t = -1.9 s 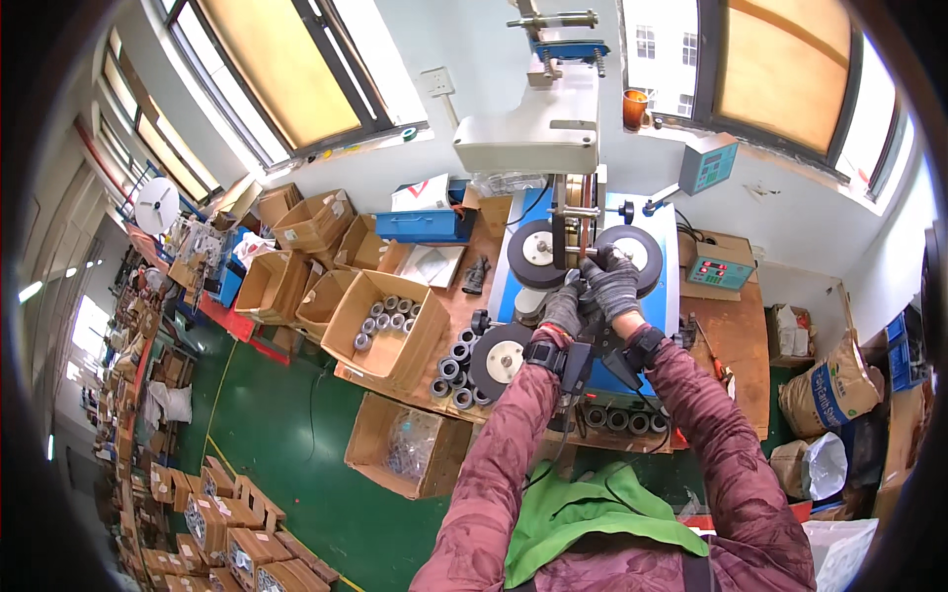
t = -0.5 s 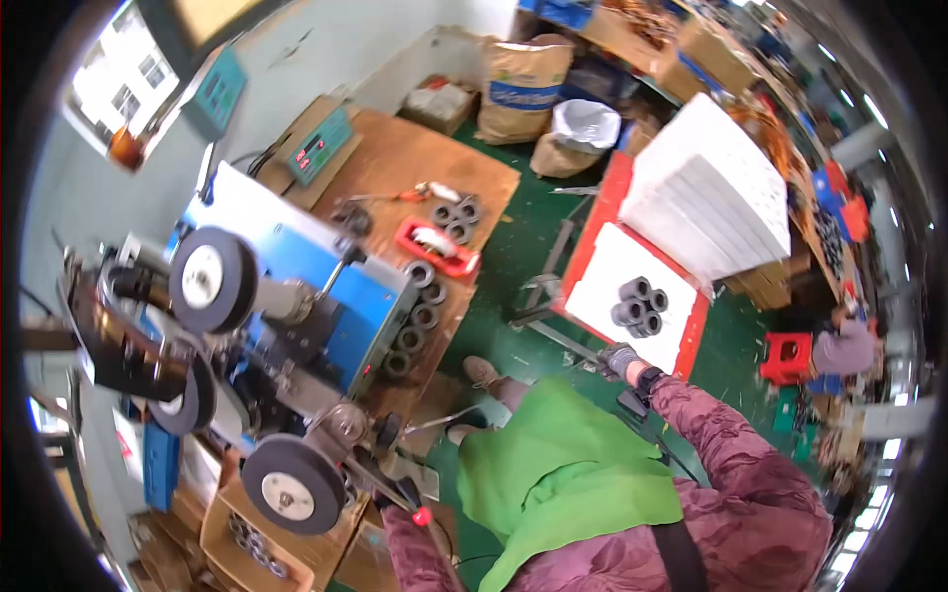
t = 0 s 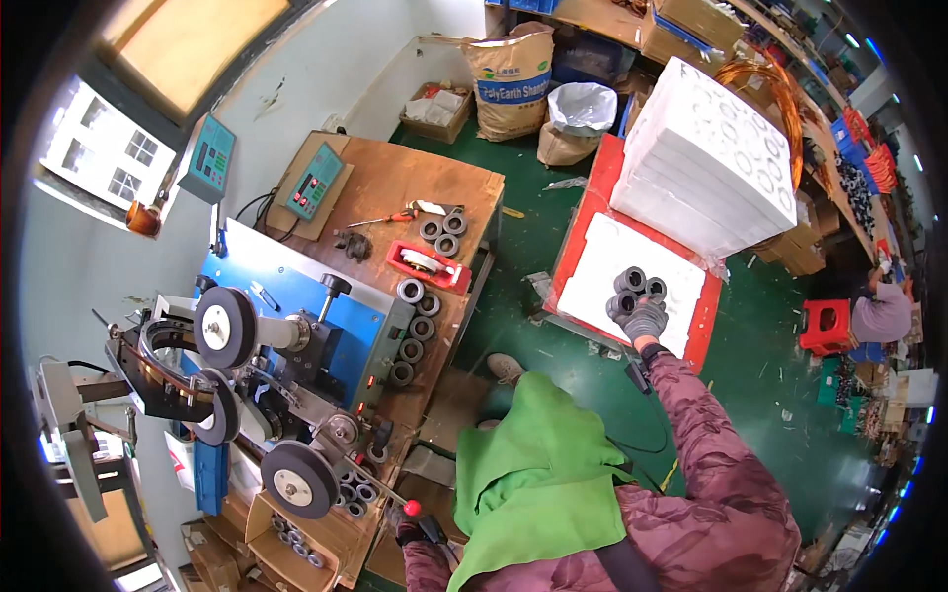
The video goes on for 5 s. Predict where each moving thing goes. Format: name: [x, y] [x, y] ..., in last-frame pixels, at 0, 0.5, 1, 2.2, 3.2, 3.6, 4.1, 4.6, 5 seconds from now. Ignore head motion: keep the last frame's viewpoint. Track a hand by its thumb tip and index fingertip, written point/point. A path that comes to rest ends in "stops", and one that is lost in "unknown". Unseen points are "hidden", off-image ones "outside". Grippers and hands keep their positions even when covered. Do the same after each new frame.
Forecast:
dark ring core: [625, 303] [550, 314] [295, 401] [243, 376] [234, 393] [225, 393] stops
black roller on swing arm with red-knob lever: [295, 485] [295, 485] [295, 485] [295, 485] [299, 408] [270, 423] stops
left hand: [406, 502]/[401, 501] [406, 508]/[405, 504] [438, 548]/[434, 544] [266, 409]/[253, 393] [330, 477]/[321, 466] [305, 466]/[306, 463] [298, 462]/[294, 461] [294, 508]/[287, 501] [286, 532]/[278, 524]
right hand: [616, 318]/[644, 299] [543, 339]/[549, 310] [307, 400]/[281, 383] [268, 365]/[235, 367] [259, 372]/[229, 376] [307, 300]/[284, 290] [337, 271]/[326, 257] [69, 389]/[59, 372] [125, 403]/[127, 391]

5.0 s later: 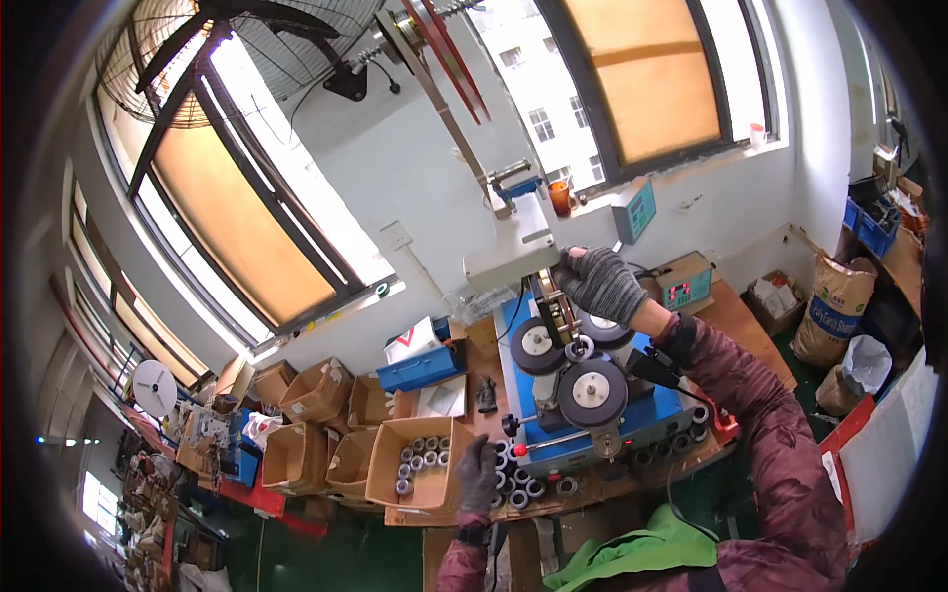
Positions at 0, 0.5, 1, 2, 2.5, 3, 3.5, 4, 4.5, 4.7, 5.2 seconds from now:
left hand: [492, 447]/[489, 438] [604, 442]/[606, 435] [575, 374]/[572, 369] [567, 362]/[563, 355] [602, 416]/[593, 396] [674, 458]/[669, 448] [652, 503]/[650, 494] [570, 570]/[572, 572] outside [526, 573]/[525, 573] [532, 585]/[535, 588]
right hand: [565, 277]/[571, 274] [610, 450]/[613, 443] [633, 434]/[632, 428] [569, 333]/[568, 340] [581, 332]/[578, 327] [571, 335]/[569, 329] [584, 326]/[583, 318] [581, 331]/[579, 326] [581, 339]/[579, 332] stops

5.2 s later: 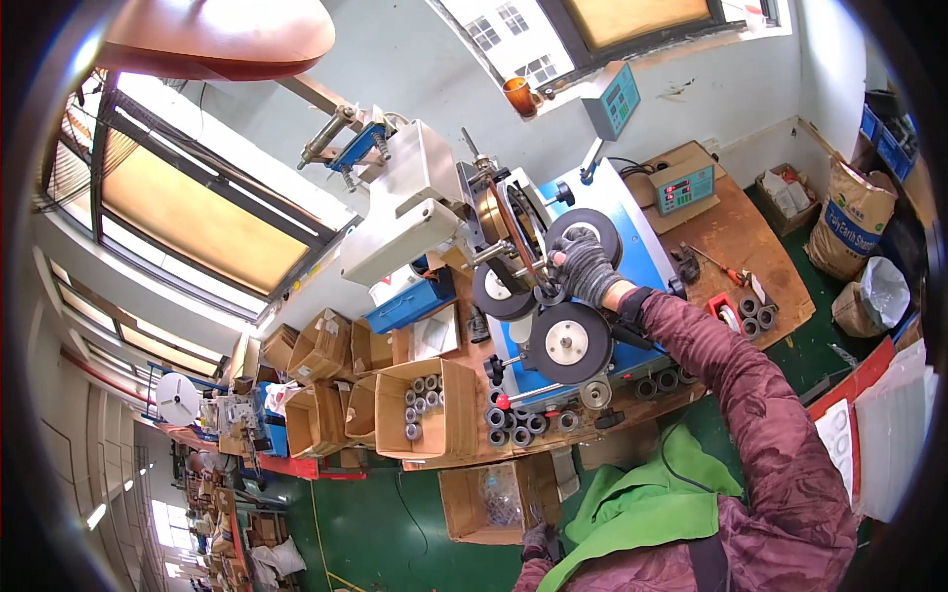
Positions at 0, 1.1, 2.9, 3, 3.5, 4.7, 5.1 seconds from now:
film-wrapped ring core: [567, 420] [567, 420] [567, 420] [559, 422] [543, 475] [392, 552] [406, 547]
small scissors: hidden hidden [667, 431] [680, 436] [565, 454] [402, 511] [415, 528]
left hand: [545, 520]/[549, 522] [548, 508]/[552, 506] [586, 449]/[580, 438] [581, 432]/[574, 417] [545, 474]/[547, 462] [395, 554]/[402, 539] [417, 545]/[421, 536]
right hand: [558, 273]/[557, 261] [550, 275]/[551, 265] [683, 415]/[679, 420] [697, 422]/[695, 428] [571, 460]/[571, 459] [402, 527]/[406, 528] [413, 534]/[419, 536]

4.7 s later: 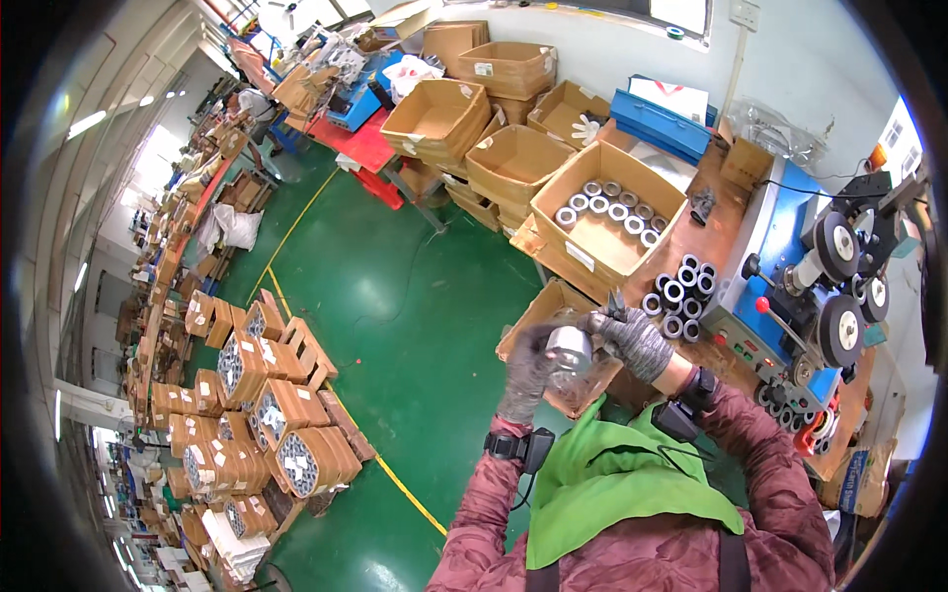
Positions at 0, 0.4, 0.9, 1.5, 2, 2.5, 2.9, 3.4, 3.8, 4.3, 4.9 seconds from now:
film-wrapped ring core: [569, 349] [537, 344] [437, 388] [508, 302] [541, 381] [527, 382] [562, 361] [622, 369] [684, 404] [711, 410] [720, 412]
small scissors: [615, 306] [575, 326] [670, 308] [649, 332] [571, 370] [682, 366] [721, 372] stops
left hand: [555, 351]/[554, 332] [542, 349]/[543, 338] [437, 379]/[435, 385] [506, 309]/[500, 309] [541, 381]/[539, 380] [526, 381]/[525, 377] [561, 359]/[557, 356] [624, 367]/[620, 363] [685, 403]/[678, 398] [712, 413]/[704, 405] [721, 420]/[714, 409]
right hand: [594, 323]/[585, 326] [562, 335]/[559, 340] [670, 307]/[661, 315] [646, 337]/[640, 349] [568, 373]/[562, 388] [675, 370]/[673, 369] [735, 423]/[739, 420] [781, 451]/[786, 447] [800, 446]/[805, 450] [801, 446]/[801, 447] [780, 455]/[773, 460]

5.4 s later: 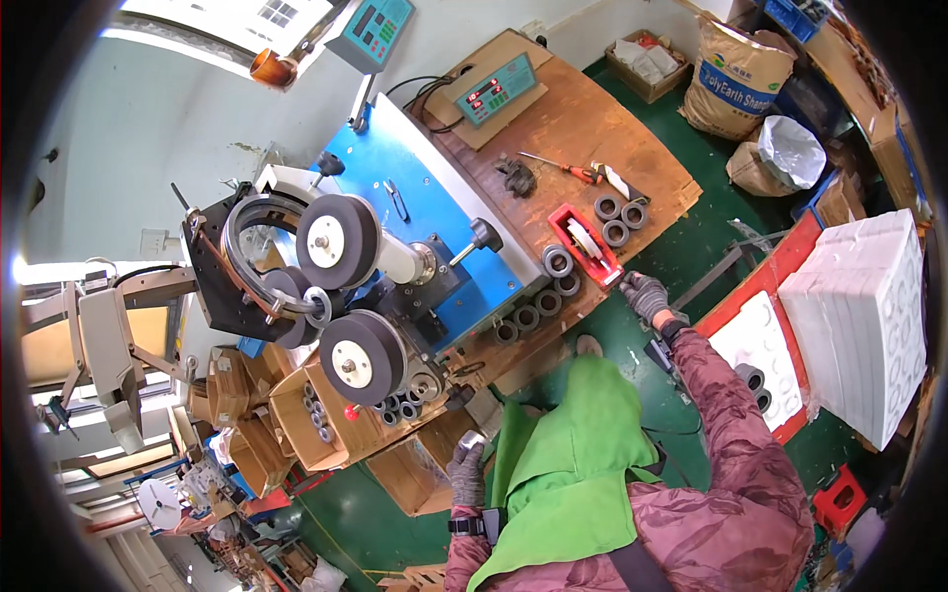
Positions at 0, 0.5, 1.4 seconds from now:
film-wrapped ring core: [471, 441] [476, 436] [446, 441]
left hand: [475, 448]/[475, 439] [482, 443]/[479, 430] [449, 458]/[456, 434]
right hand: [622, 287]/[627, 285] [621, 330]/[626, 329] [471, 450]/[475, 419]

